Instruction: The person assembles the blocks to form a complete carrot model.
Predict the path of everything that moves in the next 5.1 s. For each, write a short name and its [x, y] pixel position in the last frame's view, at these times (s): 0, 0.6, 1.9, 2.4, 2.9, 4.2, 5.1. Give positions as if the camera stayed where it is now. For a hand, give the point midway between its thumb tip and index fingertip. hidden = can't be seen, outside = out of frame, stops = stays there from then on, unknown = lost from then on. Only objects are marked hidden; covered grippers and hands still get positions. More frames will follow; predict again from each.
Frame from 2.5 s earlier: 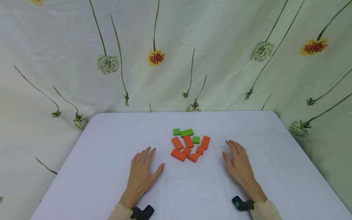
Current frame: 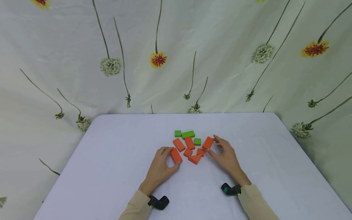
orange rectangular block: [176, 156] [179, 166] [181, 169] [182, 167] [182, 164] stops
orange rectangular block: [208, 143] [203, 156] [190, 172] [192, 164] [190, 163] stops
small orange square block: [201, 152] [201, 152] [200, 148] [201, 144] [201, 144] [200, 142] [200, 136]
orange triangular block: [195, 159] [195, 159] [197, 154] [201, 149] [201, 149] [204, 144] [207, 139]
small green square block: [197, 142] [197, 142] [197, 142] [197, 140] [197, 139] [195, 137] [195, 133]
left hand: [170, 156] [174, 166] [176, 168] [176, 166] [176, 163] stops
right hand: [203, 143] [197, 155] [183, 171] [186, 165] [184, 163] [186, 154] [185, 146]

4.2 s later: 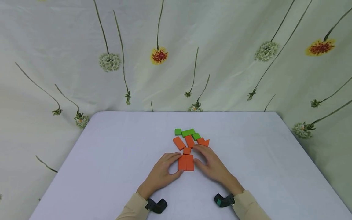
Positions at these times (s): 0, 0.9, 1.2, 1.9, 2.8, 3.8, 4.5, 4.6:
orange rectangular block: [179, 143] [179, 143] [179, 143] [179, 144] [180, 143] [192, 149] [198, 160] [198, 161]
right hand: [187, 153] [185, 145] [179, 142] [172, 142] [173, 142] [184, 148] [188, 160] [188, 160]

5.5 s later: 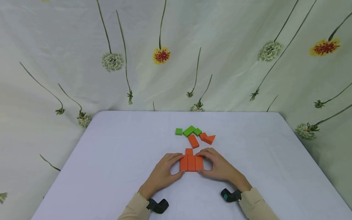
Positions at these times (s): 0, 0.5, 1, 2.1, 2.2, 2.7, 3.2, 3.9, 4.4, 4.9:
small orange square block: [189, 152] [189, 152] [189, 152] [197, 148] [197, 148] [198, 148] [197, 150] [193, 162] [192, 171] [190, 175]
right hand: [190, 163] [190, 162] [189, 161] [190, 150] [191, 149] [192, 148] [191, 151] [188, 161] [187, 170] [184, 176]

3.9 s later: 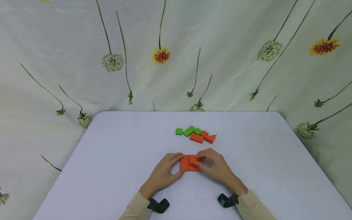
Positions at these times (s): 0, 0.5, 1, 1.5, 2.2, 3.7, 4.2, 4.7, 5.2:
small orange square block: [194, 162] [192, 171] [190, 175] stops
right hand: [188, 161] [187, 169] [185, 175] [184, 177] [183, 177] [195, 138] stops

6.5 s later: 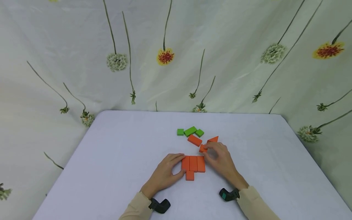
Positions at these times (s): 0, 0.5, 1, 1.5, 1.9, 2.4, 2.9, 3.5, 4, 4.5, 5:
small orange square block: [203, 149] [203, 157] [201, 167] [200, 174] stops
right hand: [196, 150] [196, 159] [193, 166] [191, 174] [189, 176] [189, 176] [189, 176] [192, 165] [195, 152] [193, 145] [195, 147]

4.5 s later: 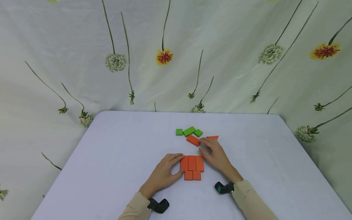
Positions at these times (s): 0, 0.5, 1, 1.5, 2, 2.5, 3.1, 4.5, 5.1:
orange rectangular block: [194, 141] [196, 143] [198, 144] [199, 145] [199, 157] [197, 167] [195, 181] stops
right hand: [192, 145] [193, 147] [195, 146] [198, 147] [198, 157] [197, 167] [194, 180] [190, 188] [191, 187]

